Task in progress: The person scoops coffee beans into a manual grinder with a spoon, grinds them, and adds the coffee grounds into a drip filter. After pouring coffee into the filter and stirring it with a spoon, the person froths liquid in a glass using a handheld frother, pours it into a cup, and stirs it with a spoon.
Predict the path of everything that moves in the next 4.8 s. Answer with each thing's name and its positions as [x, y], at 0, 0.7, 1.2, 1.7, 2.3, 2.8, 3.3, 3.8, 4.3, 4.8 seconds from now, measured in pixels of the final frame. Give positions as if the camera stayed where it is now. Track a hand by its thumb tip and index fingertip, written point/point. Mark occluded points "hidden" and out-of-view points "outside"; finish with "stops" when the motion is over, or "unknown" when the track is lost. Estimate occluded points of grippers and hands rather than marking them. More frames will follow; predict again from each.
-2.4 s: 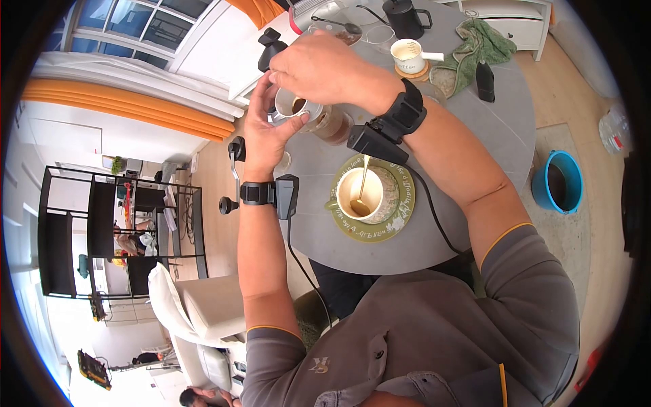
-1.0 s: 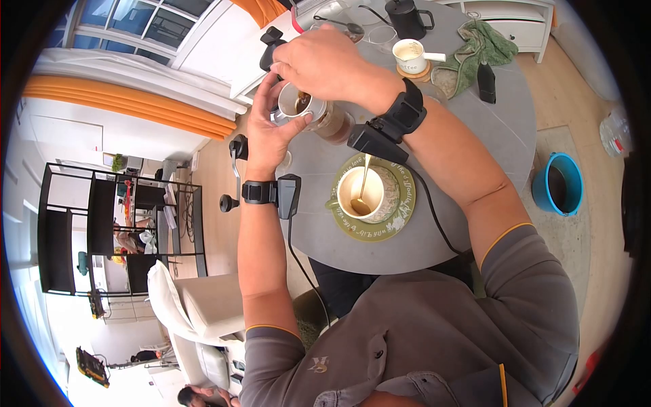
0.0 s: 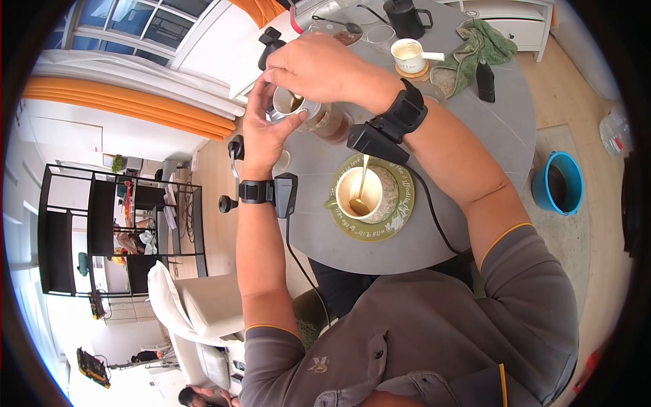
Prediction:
white drip filter: [292, 103] [297, 104] [297, 103] [297, 103] [298, 103] [299, 102] [304, 106] [302, 105] [275, 95] [259, 94]
small silver spoon: [292, 99] [295, 94] [295, 96] [293, 99] [298, 95] [297, 92] [261, 69] stops
left hand: [308, 114]/[269, 73] [309, 117]/[272, 71] [310, 117]/[271, 71] [310, 118]/[274, 74] [310, 118]/[274, 71] [311, 118]/[275, 73] [318, 120]/[286, 86] [322, 122]/[283, 82] [296, 111]/[257, 71] [278, 103]/[240, 77]
right hand: [273, 72]/[288, 76] [269, 69]/[280, 74] [272, 70]/[279, 75] [275, 76]/[282, 81] [273, 67]/[289, 70] [277, 70]/[286, 72] [281, 55]/[292, 51] [281, 39]/[295, 40] [316, 83]/[318, 61] [326, 132]/[320, 96]

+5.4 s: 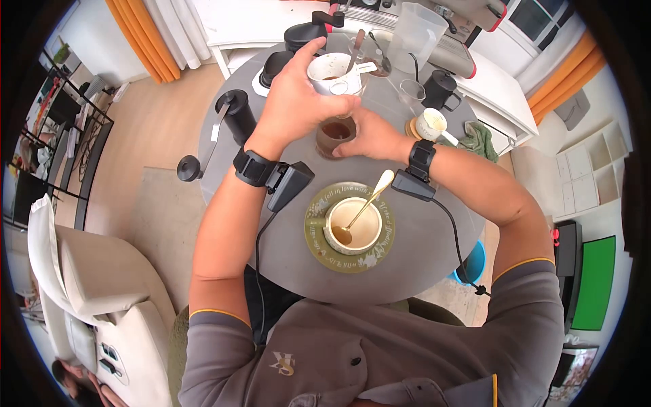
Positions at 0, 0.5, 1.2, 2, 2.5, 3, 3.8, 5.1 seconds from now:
white drip filter: [335, 75] [334, 75] [394, 31] [508, 131] [484, 135] [480, 129] [474, 121] [343, 82]
tall ribbed glass: [336, 136] [335, 135] [372, 102] [476, 182] [465, 175] [449, 171] [452, 167] [344, 135]
left hand: [354, 101]/[321, 42] [352, 100]/[320, 43] [425, 63]/outside [513, 178]/[513, 90] [488, 178]/[480, 96] [482, 171]/[476, 92] [476, 158]/[473, 82] [361, 118]/[336, 51]
right hand: [337, 153]/[330, 108] [337, 155]/[326, 110] [376, 118]/[361, 67] [481, 202]/[480, 159] [466, 197]/[470, 164] [466, 195]/[473, 165] [467, 194]/[476, 171] [337, 136]/[332, 99]

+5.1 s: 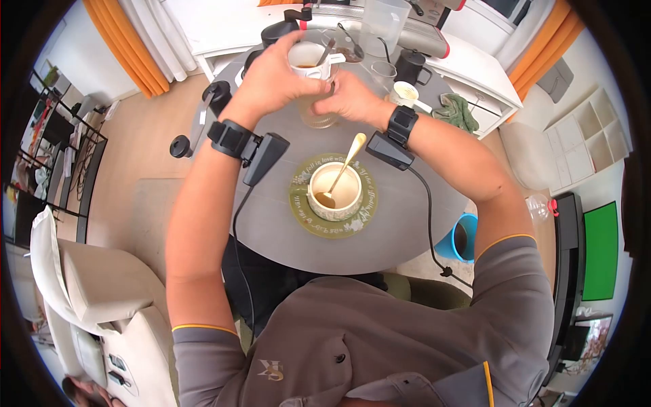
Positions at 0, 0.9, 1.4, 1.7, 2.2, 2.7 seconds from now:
white drip filter: [309, 62] [303, 92] stops
tall ribbed glass: [317, 110] [305, 126] stops
black handheld frother: hidden hidden [455, 142] [455, 142] [452, 141] [484, 136]
left hand: [326, 87]/[300, 37] [312, 113]/[293, 63] [313, 115]/[300, 65] [306, 120]/[285, 68] [264, 191]/[243, 165] [266, 197]/[251, 173]
right hand: [310, 110]/[304, 81] [315, 137]/[305, 112] [464, 106]/[470, 87] [470, 137]/[476, 129] [441, 148]/[450, 143] [477, 151]/[481, 135]

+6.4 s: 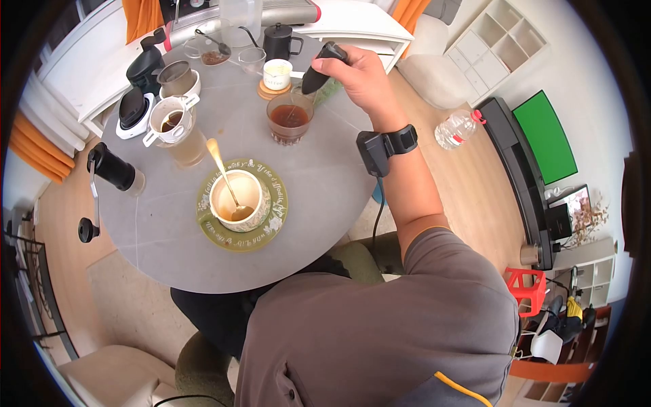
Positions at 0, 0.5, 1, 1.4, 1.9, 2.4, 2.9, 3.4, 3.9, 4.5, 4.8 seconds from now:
black handheld frother: hidden hidden [321, 72] [319, 72] [320, 73] [321, 74] [322, 75] [313, 73] [311, 72] [307, 74] [307, 68]

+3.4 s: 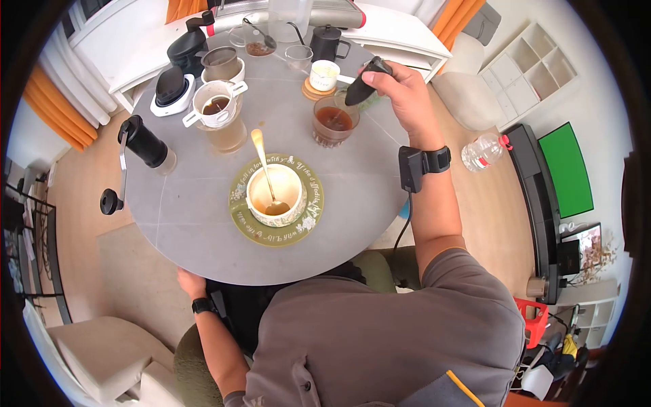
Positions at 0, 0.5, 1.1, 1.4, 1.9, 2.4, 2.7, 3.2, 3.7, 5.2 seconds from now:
right hand: [366, 72]/[364, 77] [363, 71]/[363, 76] [359, 70]/[361, 75] [361, 69]/[361, 73] [367, 68]/[367, 73] [371, 71]/[370, 74] [370, 72]/[370, 75] [373, 67]/[374, 71] stops

